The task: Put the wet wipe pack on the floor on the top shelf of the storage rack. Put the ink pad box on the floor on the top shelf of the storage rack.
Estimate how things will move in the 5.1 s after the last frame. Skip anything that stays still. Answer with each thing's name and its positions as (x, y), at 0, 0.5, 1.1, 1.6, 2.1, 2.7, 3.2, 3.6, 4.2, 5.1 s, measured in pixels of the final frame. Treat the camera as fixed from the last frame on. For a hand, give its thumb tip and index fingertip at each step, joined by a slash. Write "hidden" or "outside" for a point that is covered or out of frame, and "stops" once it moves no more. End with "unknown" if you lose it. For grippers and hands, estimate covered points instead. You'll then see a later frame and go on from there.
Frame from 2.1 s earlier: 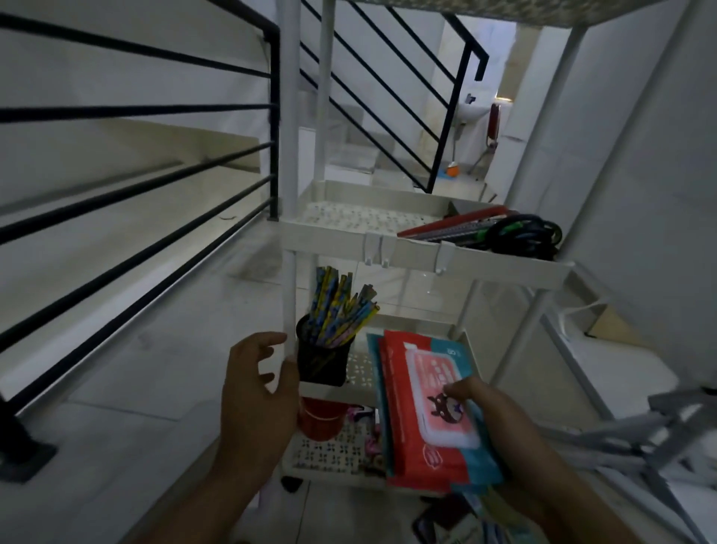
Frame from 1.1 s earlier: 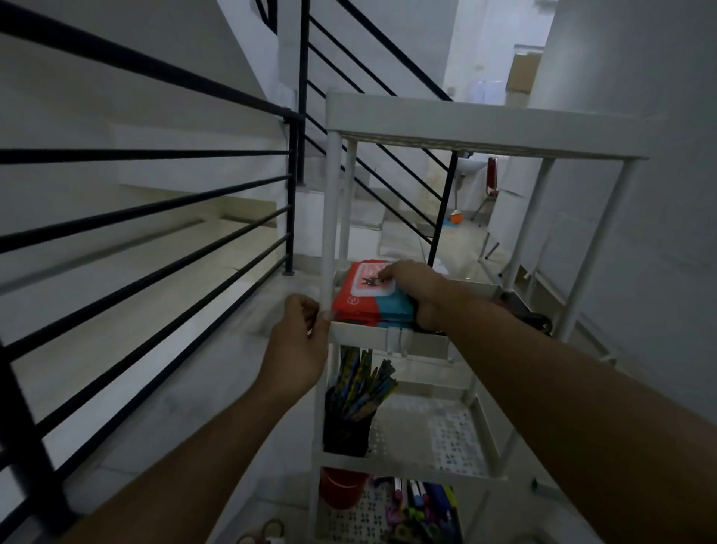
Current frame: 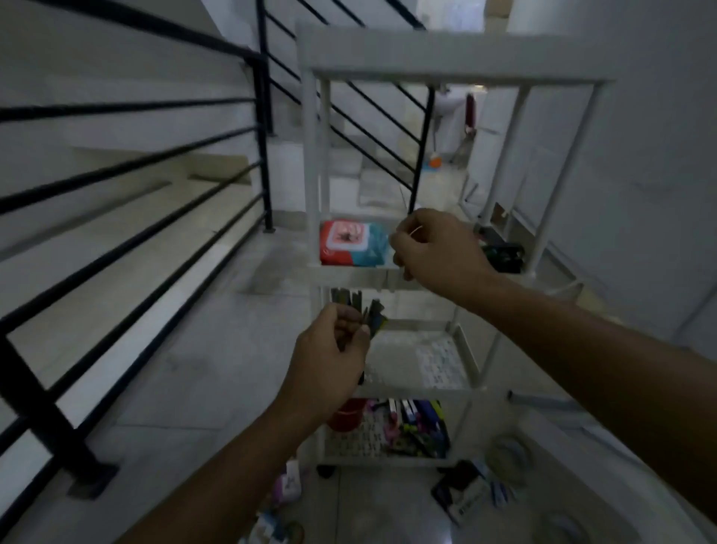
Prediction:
maroon and white ink pad box: hidden outside outside outside (417, 537) outside (410, 542) (422, 495) (444, 370) (419, 225)
maroon and white ink pad box: (459, 490) (459, 490) (459, 490) (459, 490) (455, 496) outside outside (427, 500) (447, 374) (420, 222)
left hand: (364, 322)/(362, 319) (458, 473)/(458, 476) outside outside (409, 540)/(404, 524) outside/(393, 530) outside/(407, 524) (408, 485)/(420, 472) (416, 339)/(415, 329) (320, 251)/(306, 219)
right hand: (395, 230)/(398, 238) (490, 433)/(494, 443) outside outside/(514, 529) (460, 512)/(463, 499) outside/(473, 509) (449, 529)/(457, 505) (431, 487)/(423, 476) (460, 367)/(460, 333) (425, 214)/(424, 216)

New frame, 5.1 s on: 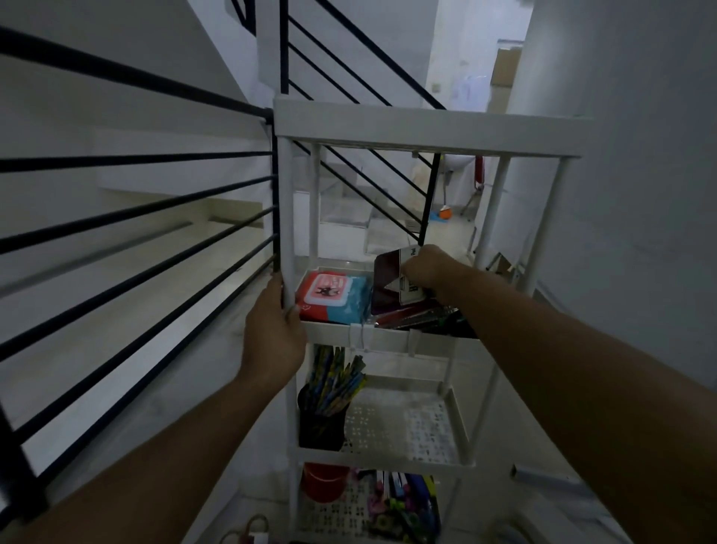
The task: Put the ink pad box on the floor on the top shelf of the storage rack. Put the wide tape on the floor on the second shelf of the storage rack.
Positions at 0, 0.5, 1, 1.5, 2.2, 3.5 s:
maroon and white ink pad box: (398, 283) (386, 299) (384, 301) (399, 323) hidden hidden
maroon and white ink pad box: (400, 279) (388, 296) (386, 297) (400, 320) hidden hidden
left hand: (295, 304)/(285, 271) (295, 303)/(288, 273) (297, 302)/(290, 275) (339, 418)/(334, 398) outside outside
right hand: (406, 272)/(407, 273) (382, 294)/(398, 287) (383, 303)/(397, 291) (404, 356)/(408, 367) outside outside

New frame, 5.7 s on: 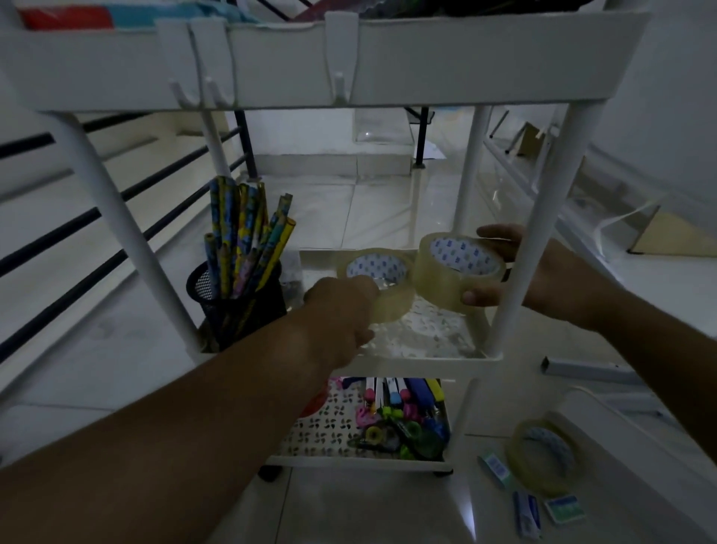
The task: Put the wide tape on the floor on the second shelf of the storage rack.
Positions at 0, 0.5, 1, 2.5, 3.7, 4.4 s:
wide clear tape roll: hidden hidden (365, 276) (346, 276) stops
wide clear tape roll: (459, 271) (450, 273) (443, 284) (423, 276) (427, 287) (427, 287)
wide clear tape roll: (544, 457) (544, 457) (544, 457) (544, 457) (540, 452) (579, 375)
right hand: (471, 303)/(472, 232) (472, 309)/(457, 237) (453, 314)/(446, 239) (422, 301)/(432, 249) (526, 475)/(525, 452) (612, 417)/(609, 392)

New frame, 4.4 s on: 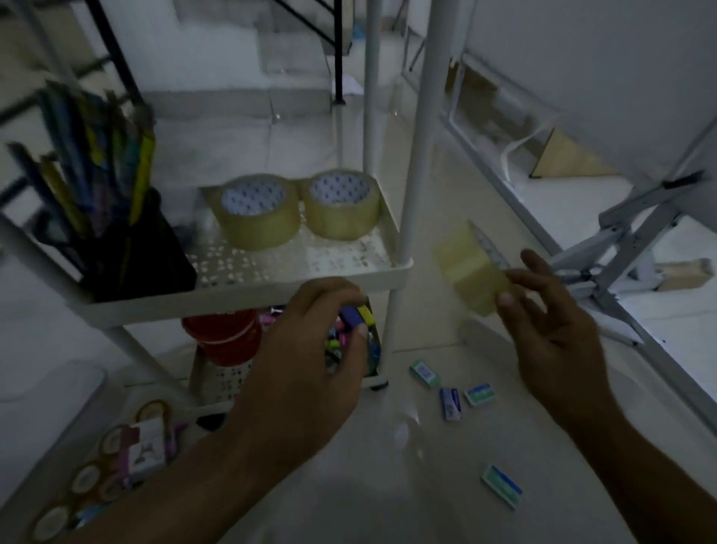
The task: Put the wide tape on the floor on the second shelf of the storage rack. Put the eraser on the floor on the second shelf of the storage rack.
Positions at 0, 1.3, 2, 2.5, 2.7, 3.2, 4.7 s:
wide clear tape roll: (475, 267) (291, 169) (293, 181) stops
green and blue eraser: (502, 486) hidden (506, 490) (484, 393) (474, 391) (429, 476) (323, 459)
green and blue eraser: (479, 394) (479, 394) (479, 394) (476, 397) (470, 395) (405, 467) (334, 460)
blue and white eraser: (450, 404) (450, 404) (450, 404) (450, 404) (450, 404) (450, 404) (348, 473)
green eraser with barcode: (425, 374) (425, 374) (425, 374) (425, 374) (425, 374) (425, 374) (415, 399)
left hand: (364, 324)/(365, 302) (295, 239)/(264, 180) (410, 482)/(404, 453) (412, 474)/(407, 454) (403, 467)/(401, 450) (411, 464)/(420, 460) (336, 456)/(334, 448)
right hand: (501, 298)/(499, 277) (336, 180)/(337, 143) (486, 507)/(491, 464) (491, 410)/(484, 380) (478, 405)/(468, 376) (412, 490)/(414, 449) (413, 403)/(411, 394)

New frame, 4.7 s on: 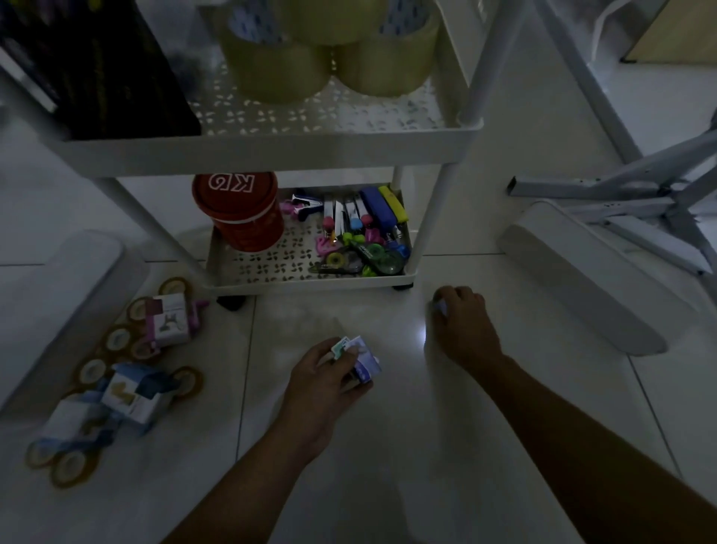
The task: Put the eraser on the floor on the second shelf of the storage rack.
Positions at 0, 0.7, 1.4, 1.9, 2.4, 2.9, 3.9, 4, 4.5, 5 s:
green and blue eraser: (344, 349) (325, 367) (224, 225) (216, 67) (200, 91) (200, 117) (193, 127) stops
green and blue eraser: (354, 351) (326, 361) (222, 212) (224, 51) (204, 81) (200, 107) (193, 118) stops
blue and white eraser: (365, 365) (336, 365) (265, 215) (263, 56) (224, 86) (214, 107) (201, 116) stops
green eraser with barcode: (441, 305) (333, 349) (228, 184) (234, 13) (205, 63) (188, 77) (189, 100) (187, 100) (186, 93) (189, 92)
left hand: (357, 348)/(355, 341) (323, 344)/(334, 339) (176, 184)/(233, 181) (158, 151)/(161, 121) (121, 180)/(101, 147) (81, 172)/(58, 142) (80, 170)/(44, 117) (77, 168)/(45, 115) (71, 169)/(25, 111) (64, 193)/(30, 148)
right hand: (438, 309)/(437, 300) (325, 383)/(333, 337) (246, 252)/(244, 162) (237, 73)/outside (206, 104)/(198, 36) (176, 40)/(203, 65) (168, 58)/(214, 110) (162, 52)/(212, 104) (160, 50)/(218, 83) (198, 28)/(221, 64)

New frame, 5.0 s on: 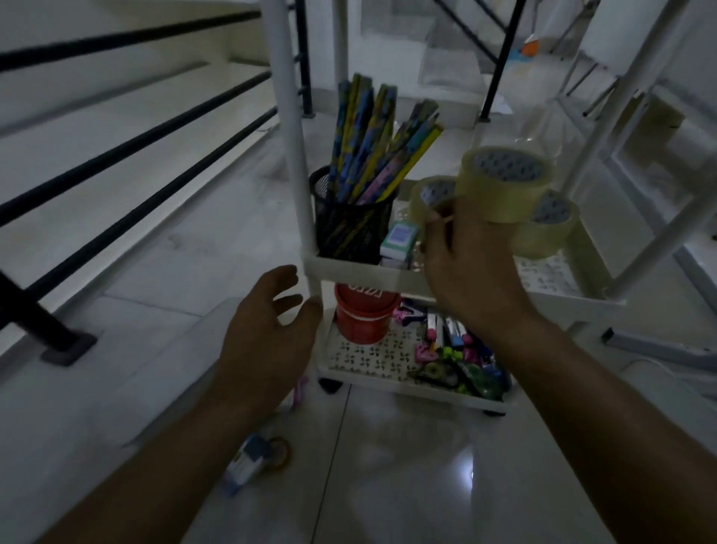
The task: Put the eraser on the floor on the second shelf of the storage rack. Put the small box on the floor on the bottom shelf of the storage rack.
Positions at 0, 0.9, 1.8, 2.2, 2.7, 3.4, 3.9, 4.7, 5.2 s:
small blue and white giraffe box: (248, 460) (228, 453) (343, 417) (395, 377) (409, 323) stops
small blue and white box: hidden (185, 460) (241, 452) (323, 396) (365, 377) (377, 348) (392, 348) (355, 343) (347, 346)
left hand: (315, 290)/(297, 257) (196, 463)/(178, 440) (268, 478)/(244, 422) (350, 419)/(323, 370) (371, 365)/(366, 355) (369, 324)/(376, 329) (384, 336)/(384, 334) (352, 380)/(351, 338) (329, 396)/(335, 374)
right hand: (431, 211)/(430, 227) (223, 477)/(242, 433) (340, 432)/(359, 394) (386, 390)/(410, 362) (389, 339)/(416, 314) (394, 347)/(415, 314) (383, 365)/(393, 336) (370, 364)/(369, 345) (379, 365)/(377, 362)

